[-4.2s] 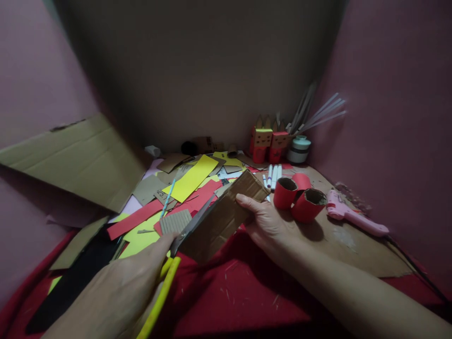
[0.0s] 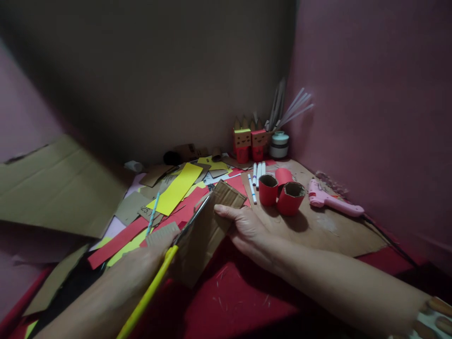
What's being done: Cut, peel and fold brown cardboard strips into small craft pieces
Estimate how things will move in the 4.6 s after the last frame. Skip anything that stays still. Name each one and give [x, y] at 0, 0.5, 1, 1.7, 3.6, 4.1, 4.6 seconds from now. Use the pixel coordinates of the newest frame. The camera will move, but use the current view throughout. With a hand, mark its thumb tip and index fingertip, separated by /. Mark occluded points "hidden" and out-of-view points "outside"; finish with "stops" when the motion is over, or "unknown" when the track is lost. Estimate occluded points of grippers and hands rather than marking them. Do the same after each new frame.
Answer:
yellow-handled scissors: hidden [157, 206] [185, 192] [185, 201] hidden hidden [190, 235]
brown cardboard strip: [210, 233] [202, 239] [201, 240] [202, 244] [216, 216] [213, 217] [215, 213]
right hand: [215, 208]/[216, 199] [214, 210]/[215, 199] [226, 184]/[219, 189] [212, 207]/[209, 197] [228, 181]/[231, 179] [227, 183]/[229, 178] [226, 184]/[226, 175]

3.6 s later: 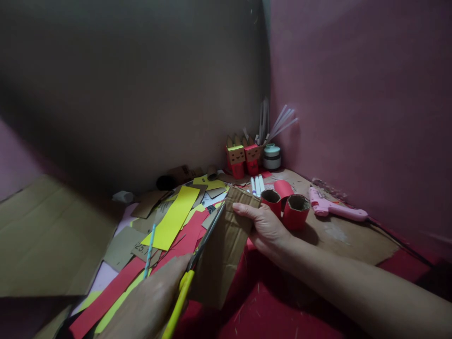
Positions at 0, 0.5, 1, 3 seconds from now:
brown cardboard strip: [225, 247] [222, 249] [225, 244] [219, 263]
right hand: [233, 205]/[235, 202] [232, 207]/[232, 200] [232, 210]/[230, 199] [229, 217]/[229, 207]

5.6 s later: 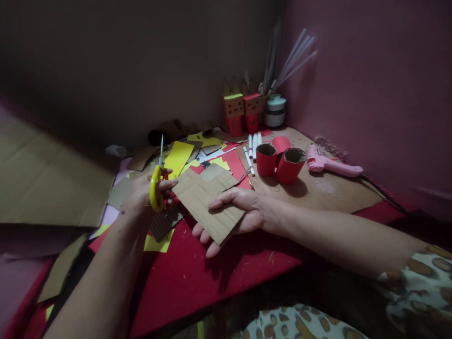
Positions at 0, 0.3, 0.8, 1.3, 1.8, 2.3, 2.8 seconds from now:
yellow-handled scissors: [157, 175] [156, 173] [124, 165] [91, 166] [128, 177] [144, 181] [128, 168]
brown cardboard strip: [208, 205] [207, 205] [198, 201] [199, 198] [191, 216] [197, 222] [208, 180]
right hand: [217, 212]/[194, 227] [219, 216]/[196, 228] [213, 217]/[207, 223] [220, 217]/[214, 231] [223, 225]/[223, 246] [228, 226]/[218, 240] [217, 190]/[204, 202]

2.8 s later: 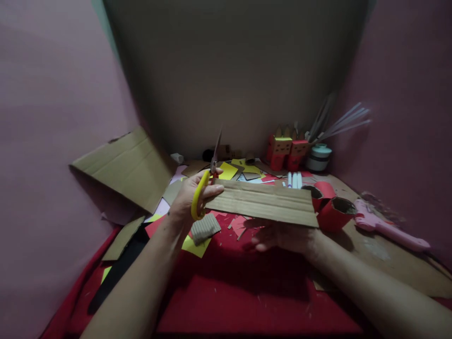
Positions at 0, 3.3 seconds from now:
brown cardboard strip: [261, 202] [300, 182]
right hand: [270, 213]/[253, 220] [281, 191]/[286, 178]

